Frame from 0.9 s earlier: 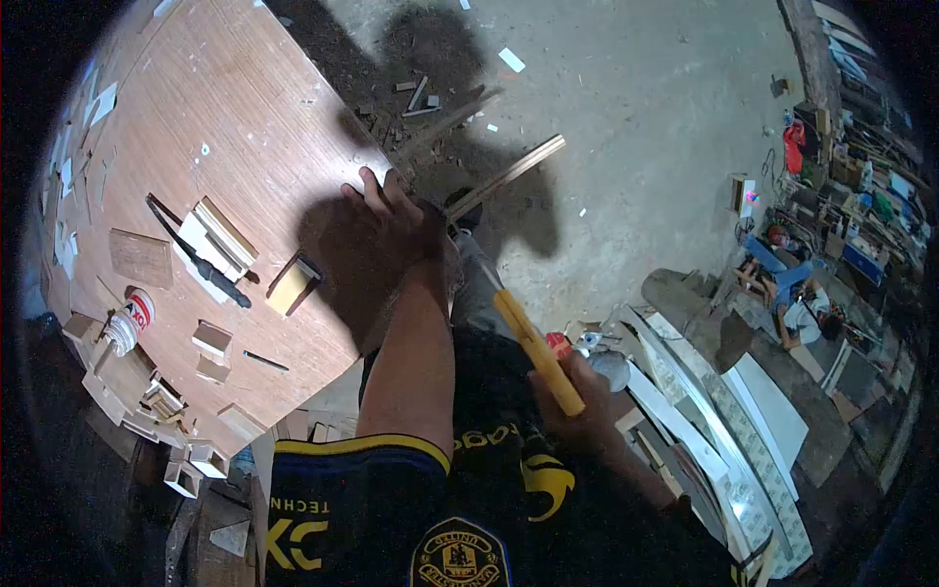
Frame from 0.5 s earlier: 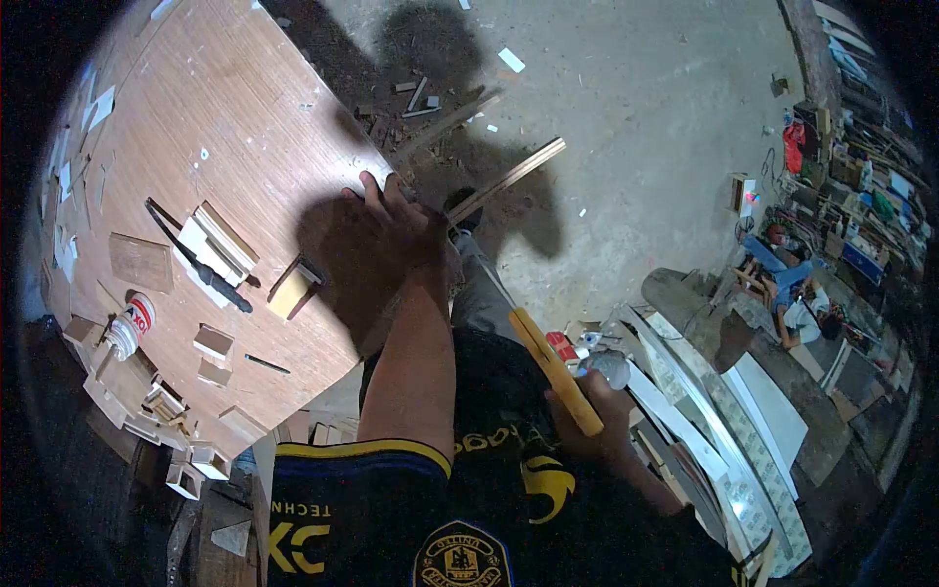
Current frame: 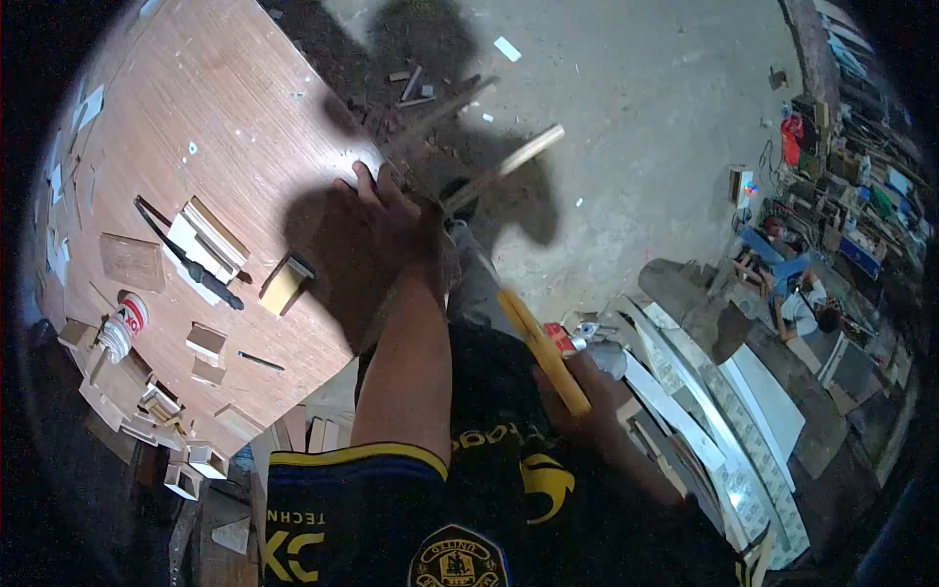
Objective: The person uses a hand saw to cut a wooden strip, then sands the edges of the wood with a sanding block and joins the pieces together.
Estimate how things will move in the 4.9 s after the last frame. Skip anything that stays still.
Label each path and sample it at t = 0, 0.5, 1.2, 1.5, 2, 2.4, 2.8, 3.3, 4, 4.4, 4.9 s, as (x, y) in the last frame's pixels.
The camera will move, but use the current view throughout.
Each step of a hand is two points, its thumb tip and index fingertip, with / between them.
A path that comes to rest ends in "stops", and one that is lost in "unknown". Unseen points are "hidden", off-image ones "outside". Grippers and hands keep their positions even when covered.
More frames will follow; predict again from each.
hand saw with yellow wooden handle: (518, 313) (507, 297) (511, 301) (499, 286) (524, 318) (512, 311) (503, 289) (503, 289) (483, 267) (502, 285) (498, 297)
left hand: (421, 172)/(385, 161) (418, 182)/(384, 165) (424, 179)/(386, 168) (447, 177)/(387, 164) (441, 173)/(387, 166) (419, 175)/(390, 166) (426, 175)/(391, 165) (431, 177)/(392, 168) (417, 179)/(392, 166) stops
right hand: (528, 376)/(550, 360) (525, 374)/(548, 360) (533, 372)/(548, 356) (526, 353)/(545, 346) (544, 384)/(565, 374) (534, 380)/(553, 364) (525, 352)/(545, 346) (529, 354)/(547, 343) (516, 341)/(534, 333) (530, 355)/(549, 344) (527, 370)/(541, 348)

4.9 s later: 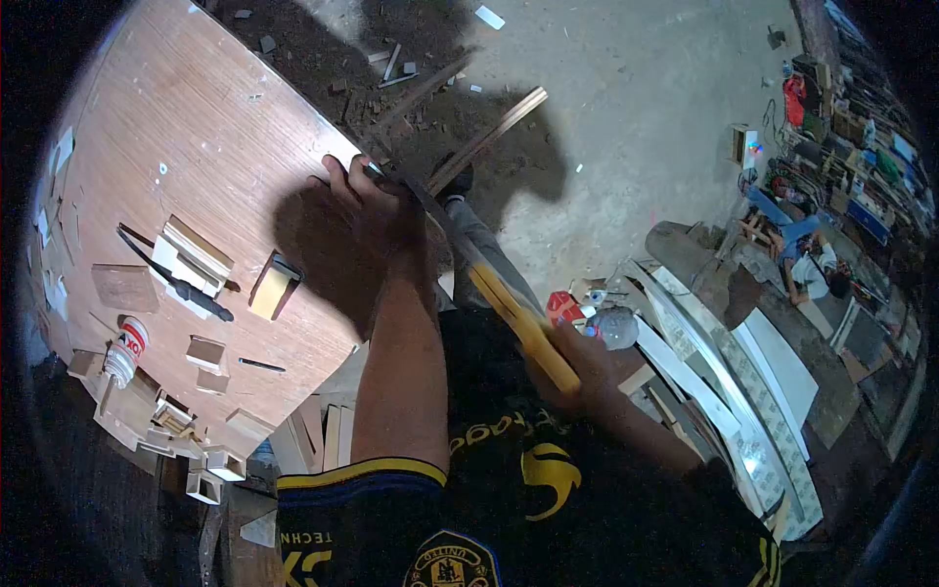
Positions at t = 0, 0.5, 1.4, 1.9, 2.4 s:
hand saw with yellow wooden handle: (487, 285) (483, 270) (514, 303) (527, 314) (515, 315)
right hand: (523, 361)/(537, 336) (516, 345)/(532, 331) (551, 386)/(574, 374) (565, 404)/(591, 382) (551, 398)/(573, 379)

